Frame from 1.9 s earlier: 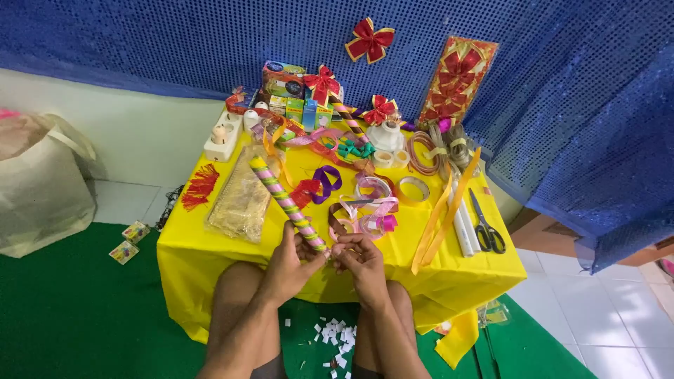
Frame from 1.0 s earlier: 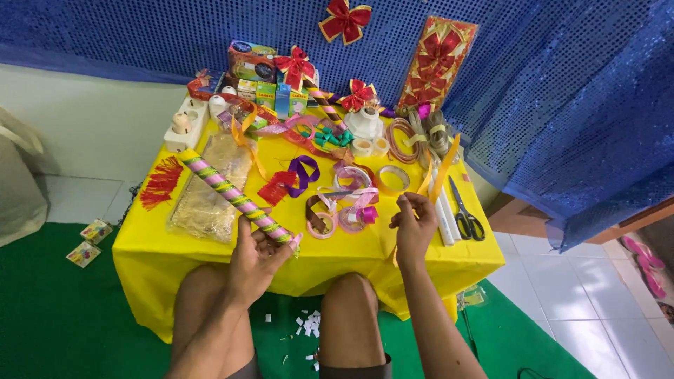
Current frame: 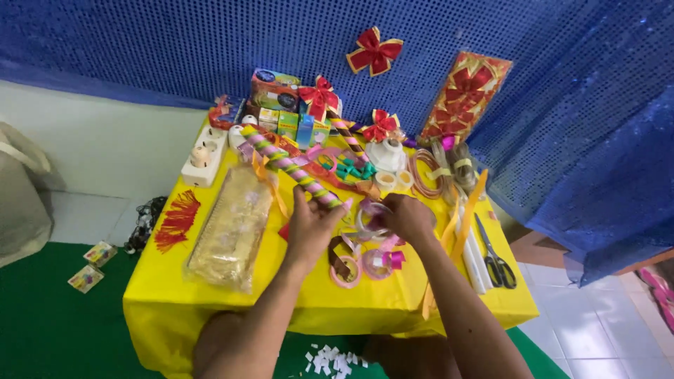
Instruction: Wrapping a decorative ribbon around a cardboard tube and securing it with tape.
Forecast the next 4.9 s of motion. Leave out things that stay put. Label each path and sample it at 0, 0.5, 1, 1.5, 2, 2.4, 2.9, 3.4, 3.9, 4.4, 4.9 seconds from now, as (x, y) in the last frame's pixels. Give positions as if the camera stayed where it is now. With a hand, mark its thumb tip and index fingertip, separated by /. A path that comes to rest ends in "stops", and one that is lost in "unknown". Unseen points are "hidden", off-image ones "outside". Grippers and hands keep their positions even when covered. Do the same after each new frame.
ribbon-wrapped pink, green and yellow tube: (294, 169) (306, 183) (317, 178) (332, 191) (333, 192) (334, 190) (320, 187) (305, 183) (294, 182) stops
white tape roll: (374, 218) (384, 210) (390, 203) (396, 219) (402, 218) (412, 213) (414, 203) (382, 206) (371, 214) (367, 209) (372, 205)
left hand: (350, 205)/(312, 184) (354, 207)/(325, 194) (371, 203)/(344, 183) (373, 212)/(355, 193) (372, 211)/(355, 191) (374, 212)/(355, 192) (371, 211)/(343, 188) (368, 220)/(334, 187) (357, 224)/(323, 191) (363, 225)/(322, 192) (354, 216)/(323, 192)
right hand: (381, 213)/(382, 208) (378, 219)/(388, 203) (389, 206)/(393, 195) (380, 217)/(378, 210) (384, 216)/(395, 208) (395, 207)/(405, 204) (442, 193)/(439, 193) (405, 202)/(406, 185) (383, 211)/(374, 202) (357, 219)/(356, 214) (360, 215)/(360, 213)

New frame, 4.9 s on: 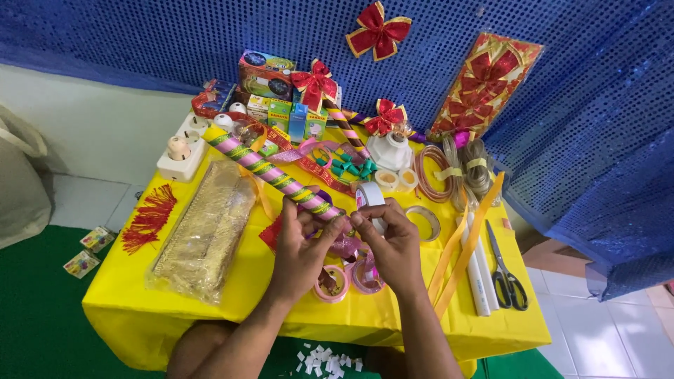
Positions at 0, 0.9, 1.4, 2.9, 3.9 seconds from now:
left hand: (346, 220)/(313, 188) (350, 231)/(312, 189) (351, 231)/(311, 189) (345, 235)/(313, 188) (317, 229)/(296, 191)
right hand: (355, 217)/(355, 214) (350, 215)/(350, 217) (349, 217)/(349, 218) (348, 224)/(345, 221) (360, 220)/(380, 179)

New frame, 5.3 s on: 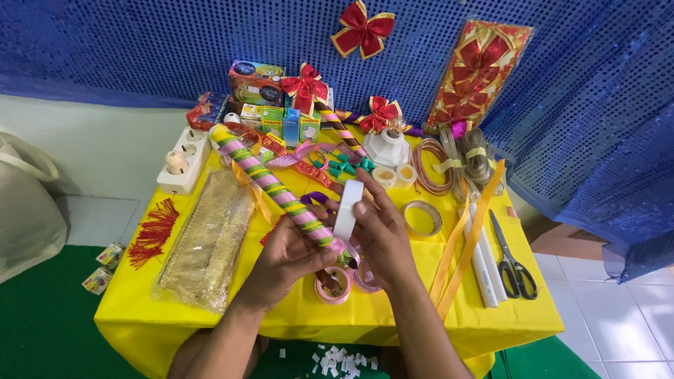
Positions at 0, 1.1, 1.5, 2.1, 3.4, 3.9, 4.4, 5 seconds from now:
ribbon-wrapped pink, green and yellow tube: (278, 193) (280, 193) (278, 193) (290, 195) (293, 198) (274, 192) (289, 193) (254, 181)
white tape roll: (349, 210) (345, 210) (346, 210) (350, 217) (343, 211) (349, 210) (346, 236) (329, 217)
left hand: (337, 262)/(328, 218) (337, 264)/(334, 221) (338, 264)/(335, 222) (342, 273)/(343, 234) (348, 268)/(343, 234) (337, 258)/(334, 222) (335, 274)/(334, 242) (325, 253)/(316, 220)
right hand: (356, 205)/(356, 172) (363, 197)/(357, 179) (350, 215)/(357, 181) (373, 195)/(365, 197) (348, 220)/(356, 196) (363, 218)/(358, 186) (369, 236)/(345, 226) (353, 220)/(341, 204)

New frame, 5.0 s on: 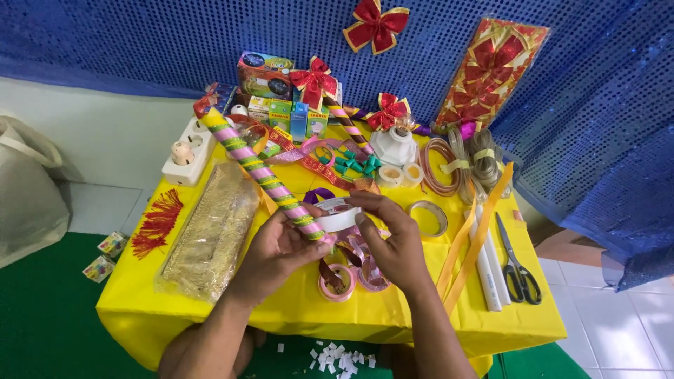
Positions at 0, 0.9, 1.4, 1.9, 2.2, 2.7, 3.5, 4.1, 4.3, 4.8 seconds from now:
ribbon-wrapped pink, green and yellow tube: (262, 175) (266, 180) (267, 182) (269, 183) (264, 185) (261, 180) (256, 181) (291, 189) (297, 195) (299, 199)
white tape roll: (336, 215) (333, 217) (334, 220) (336, 220) (333, 218) (334, 214) (334, 206) (352, 222) (353, 226) (353, 234)
left hand: (332, 251)/(323, 217) (324, 248)/(314, 214) (319, 245)/(311, 213) (320, 246)/(312, 216) (315, 242)/(308, 213) (322, 245)/(312, 213) (326, 251)/(312, 216) (343, 269)/(348, 223) (343, 276)/(348, 223) (346, 282)/(353, 234)
right hand: (361, 219)/(349, 202) (353, 229)/(347, 205) (363, 224)/(350, 207) (355, 230)/(349, 206) (362, 225)/(353, 207) (355, 225)/(355, 218) (366, 210)/(364, 202) (363, 221)/(368, 216) (362, 226)/(368, 221) (362, 231)/(364, 227)

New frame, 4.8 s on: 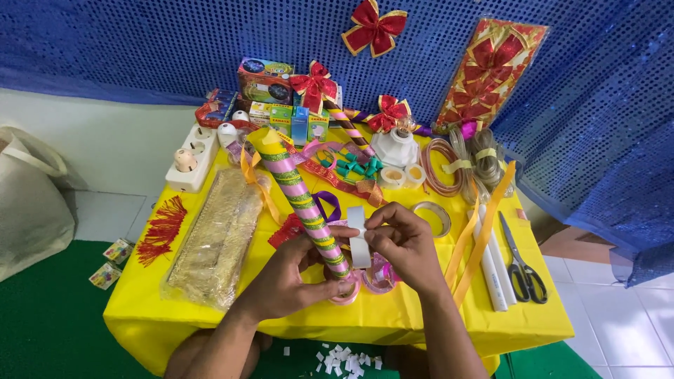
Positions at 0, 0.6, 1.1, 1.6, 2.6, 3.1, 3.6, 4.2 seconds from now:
ribbon-wrapped pink, green and yellow tube: (303, 203) (291, 193) (302, 200) (290, 197) (308, 204) (304, 199) (311, 204) (312, 200)
white tape roll: (358, 237) (355, 231) (347, 217) (354, 218) (358, 250) stops
left hand: (352, 285)/(358, 237) (347, 275)/(350, 223) (352, 277)/(353, 224) (346, 277)/(350, 231) (341, 292)/(347, 254) (341, 285)/(346, 246) (349, 290)/(356, 245) (348, 289)/(354, 246)
right hand: (366, 233)/(369, 230) (368, 225)/(359, 215) (360, 219)/(359, 209) (367, 223)/(369, 212) (362, 249)/(365, 243) (370, 239)/(362, 238) (360, 246)/(367, 243) (364, 245)/(361, 238)

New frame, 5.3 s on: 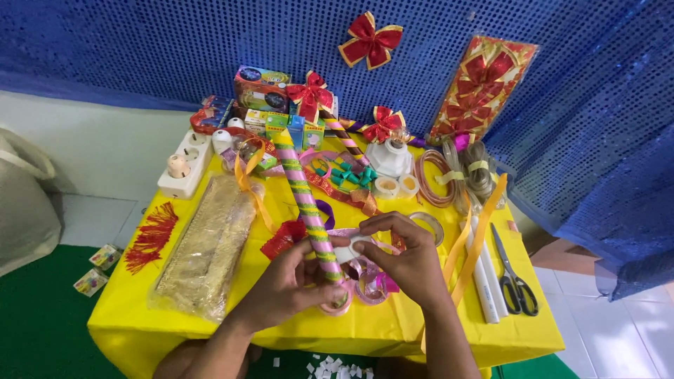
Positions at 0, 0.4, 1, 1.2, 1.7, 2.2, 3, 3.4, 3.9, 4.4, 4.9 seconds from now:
ribbon-wrapped pink, green and yellow tube: (307, 208) (290, 203) (303, 204) (302, 205) (290, 207) (283, 205) (285, 207) (265, 199) (248, 196) (239, 196) (239, 194)
white tape roll: (352, 251) (341, 235) (342, 234) (344, 237) (342, 244) (333, 239) (335, 245) (327, 227) (315, 215) (310, 214) (307, 213)
left hand: (343, 293)/(349, 248) (336, 270)/(336, 231) (343, 283)/(346, 242) (342, 282)/(345, 242) (332, 284)/(339, 243) (328, 289)/(333, 242) (325, 280)/(335, 239) (317, 267)/(321, 226) (315, 261)/(314, 217) (309, 248)/(311, 218) (308, 247)/(309, 219)
right hand: (356, 244)/(362, 235) (346, 235)/(346, 230) (349, 243)/(353, 238) (350, 244)/(353, 240) (348, 249)/(351, 246) (341, 247)/(345, 242) (351, 249)/(345, 245) (338, 259)/(333, 249) (324, 254)/(321, 253) (326, 253)/(323, 254) (321, 262)/(317, 259)

